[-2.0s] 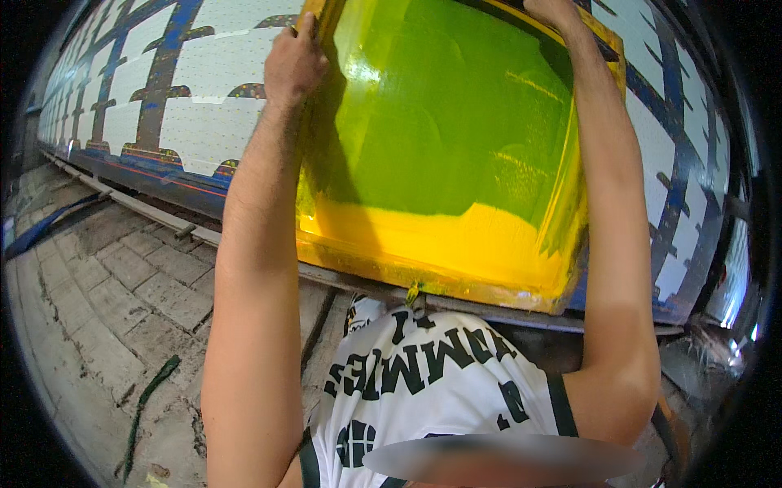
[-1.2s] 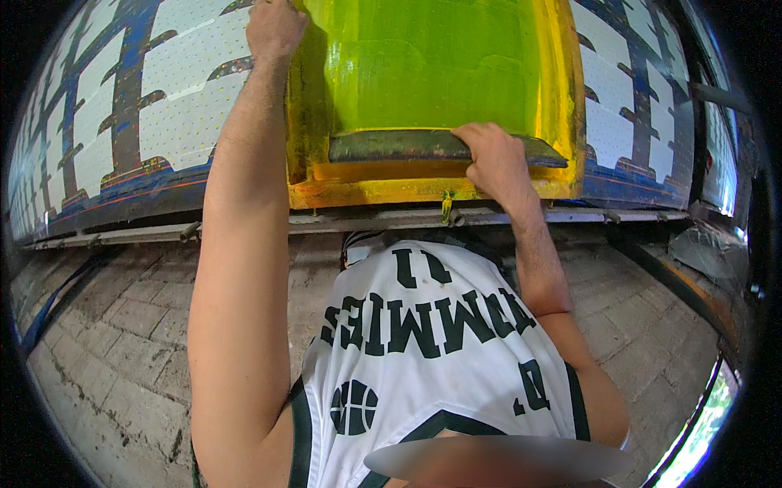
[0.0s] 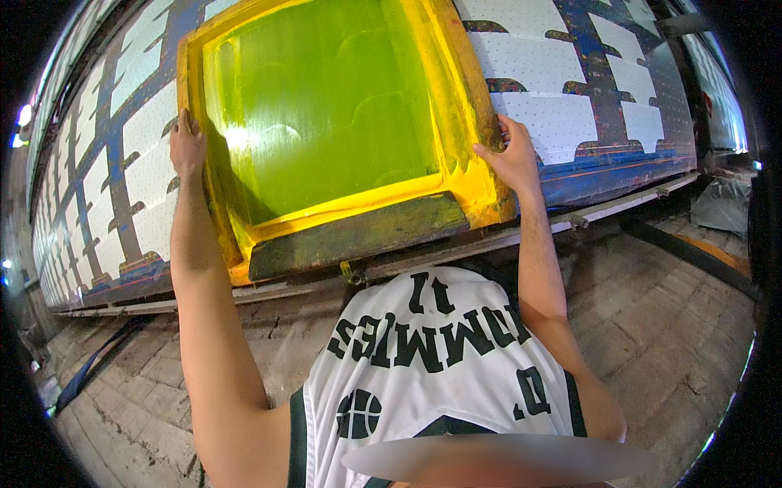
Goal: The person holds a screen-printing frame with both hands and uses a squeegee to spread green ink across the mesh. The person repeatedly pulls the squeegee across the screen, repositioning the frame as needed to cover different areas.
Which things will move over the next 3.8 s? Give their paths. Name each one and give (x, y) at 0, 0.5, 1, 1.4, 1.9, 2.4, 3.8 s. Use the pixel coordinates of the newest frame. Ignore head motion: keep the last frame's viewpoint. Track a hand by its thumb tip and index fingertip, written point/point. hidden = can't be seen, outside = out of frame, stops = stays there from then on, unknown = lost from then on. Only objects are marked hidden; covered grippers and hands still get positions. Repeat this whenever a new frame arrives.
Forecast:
yellow screen-printing frame with green mesh: (328, 110) (327, 106) (442, 76) (522, 78) (518, 78) (496, 81) (510, 78)
long dark squeegee: (360, 234) (358, 239) (478, 205) (557, 193) (551, 191) (552, 190) outside
left hand: (195, 121)/(182, 108) (189, 128)/(179, 114) (249, 78)/(237, 62) (353, 50)/(337, 29) (359, 54)/(346, 33) (375, 55)/(359, 37) (399, 58)/(381, 33)
right hand: (478, 148)/(499, 117) (483, 153)/(496, 119) (579, 131)/(583, 106) (616, 138)/(616, 118) (610, 140)/(611, 119) (604, 160)/(608, 137) outside

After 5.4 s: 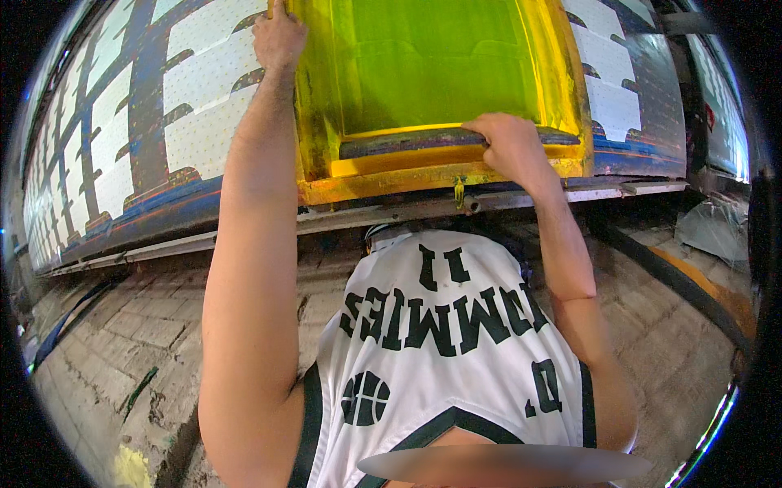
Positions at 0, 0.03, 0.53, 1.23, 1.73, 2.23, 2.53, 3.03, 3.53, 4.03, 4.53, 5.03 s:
yellow screen-printing frame with green mesh: (434, 49) (433, 49) (420, 48) (435, 42) (460, 30) (580, 58) (591, 68) (588, 69) (565, 68) (581, 67) (583, 57) (573, 64)
long dark squeegee: (459, 138) (459, 143) (457, 163) (458, 169) (482, 164) (600, 157) (609, 163) (604, 164) (610, 162) (611, 153) (600, 141) (570, 7)
left hand: (295, 20)/outside (295, 21)/outside (279, 23)/(267, 6) (267, 28)/(254, 14) (266, 20)/(255, 9) outside (473, 5)/outside (468, 9)/outside (489, 10)/outside (498, 12)/outside (502, 16)/outside (491, 17)/outside
right hand: (489, 147)/(469, 126) (487, 151)/(468, 130) (550, 125)/(560, 96) (560, 132)/(571, 100) (591, 125)/(600, 91) (645, 138)/(648, 115) (646, 144)/(650, 120) (643, 143)/(648, 119) (644, 147)/(646, 128) (627, 169)/(620, 150) (614, 150)/(607, 127) (582, 14)/(576, 7)

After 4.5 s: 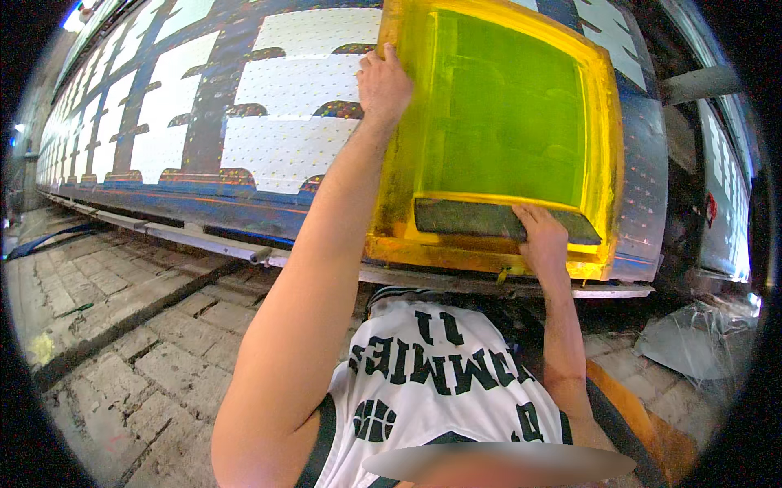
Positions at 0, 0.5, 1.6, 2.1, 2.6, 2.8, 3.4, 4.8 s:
yellow screen-printing frame with green mesh: (503, 116) (498, 126) (499, 136) (498, 132) (496, 132) (499, 131) (506, 130) (491, 140)
long dark squeegee: (508, 223) (515, 57) (527, 31) (533, 46) (530, 136) (525, 172) (509, 224) (481, 41)
left hand: (396, 70)/(385, 48) (383, 71)/(376, 50) (376, 78)/(379, 42) (379, 78)/(380, 42) (385, 73)/(384, 39) (387, 71)/(386, 39) (394, 71)/(389, 41) (376, 74)/(373, 42)
right hand: (525, 236)/(518, 207) (527, 65)/(523, 56) (539, 37)/(531, 26) (542, 52)/(537, 43) (545, 146)/(540, 132) (538, 186)/(533, 168) (529, 239)/(516, 216) (497, 43)/(488, 36)

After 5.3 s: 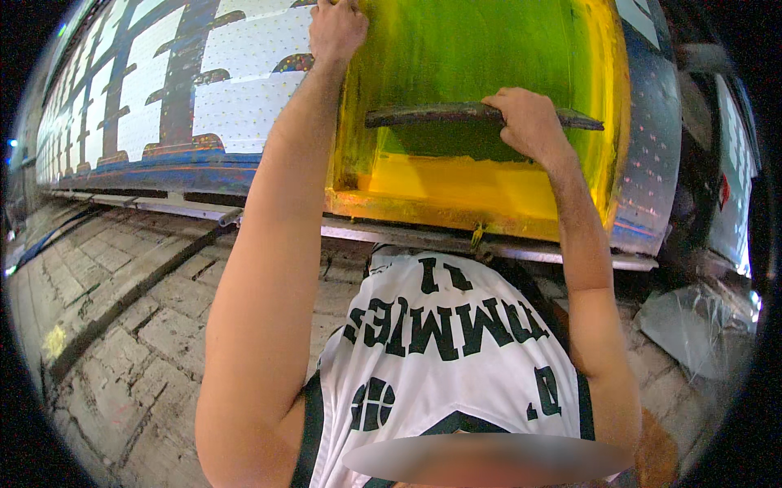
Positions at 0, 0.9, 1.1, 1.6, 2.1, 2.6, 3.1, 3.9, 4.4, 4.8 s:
yellow screen-printing frame with green mesh: (483, 73) (486, 75) (478, 74) (481, 72) (477, 67) (483, 56) (612, 112) (677, 191) (690, 190) (694, 187)
long dark squeegee: (485, 115) (483, 181) (471, 189) (453, 186) (455, 190) (425, 197) (535, 215) (625, 239) (647, 238) (654, 236)
left hand: (350, 10)/outside (351, 10)/outside (344, 9)/outside (324, 48)/(310, 26) (326, 47)/(298, 35) (298, 49)/(276, 57) (455, 25)/(426, 18) (657, 73)/(643, 46) (673, 93)/(662, 63) (680, 110)/(667, 86)
right hand: (511, 122)/(491, 102) (504, 210)/(493, 183) (495, 224)/(488, 190) (598, 183)/(606, 169) (605, 176)/(597, 169) (618, 178)/(594, 172) (651, 225)/(641, 214) (664, 274)/(657, 268) (685, 263)/(675, 256) (693, 251)/(685, 246)

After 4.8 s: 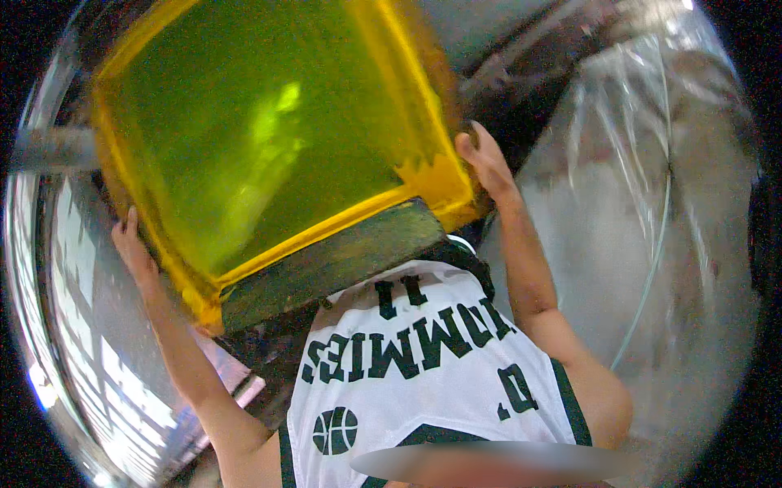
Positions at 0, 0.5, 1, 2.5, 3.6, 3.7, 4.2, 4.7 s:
yellow screen-printing frame with green mesh: (263, 134) (315, 50) outside outside outside outside outside outside
long dark squeegee: (332, 266) (404, 164) (456, 95) (458, 102) (482, 22) (484, 24) (481, 31) (474, 41)
left hand: (132, 207)/(125, 212) (156, 198)/(155, 203) (206, 112)/(203, 123) (205, 137)/(205, 141) (323, 19)/(297, 40) (327, 19)/(302, 38) (320, 27)/(300, 47) (323, 41)/(307, 57)
right hand: (455, 134)/(472, 120) (466, 19)/(463, 25) outside outside outside outside outside outside

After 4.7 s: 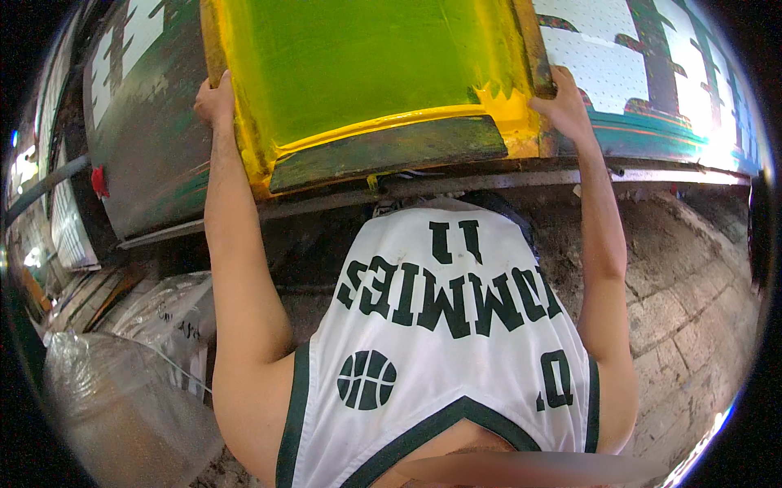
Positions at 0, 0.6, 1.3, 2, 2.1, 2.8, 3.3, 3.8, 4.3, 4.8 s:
yellow screen-printing frame with green mesh: (367, 46) (367, 46) (347, 36) (346, 36) (347, 36) (356, 36) (354, 36) (355, 36) (366, 38) (367, 26)
long dark squeegee: (389, 149) (363, 154) (378, 130) outside outside outside outside (369, 108) (374, 121) (370, 151)
left hand: (227, 72)/(215, 78) (221, 65)/(221, 71) (231, 61)/(229, 67) (237, 66)/(225, 71) (235, 70)/(222, 72) (231, 74)/(218, 75) (231, 69)/(218, 71) (234, 62)/(223, 65) (238, 60)/(225, 63) (229, 66)/(217, 67)
right hand: (533, 99)/(550, 67) (389, 185)/(363, 147) (401, 135)/(382, 116) outside outside outside outside (386, 109)/(378, 98) (399, 130)/(380, 111) (449, 126)/(452, 88)

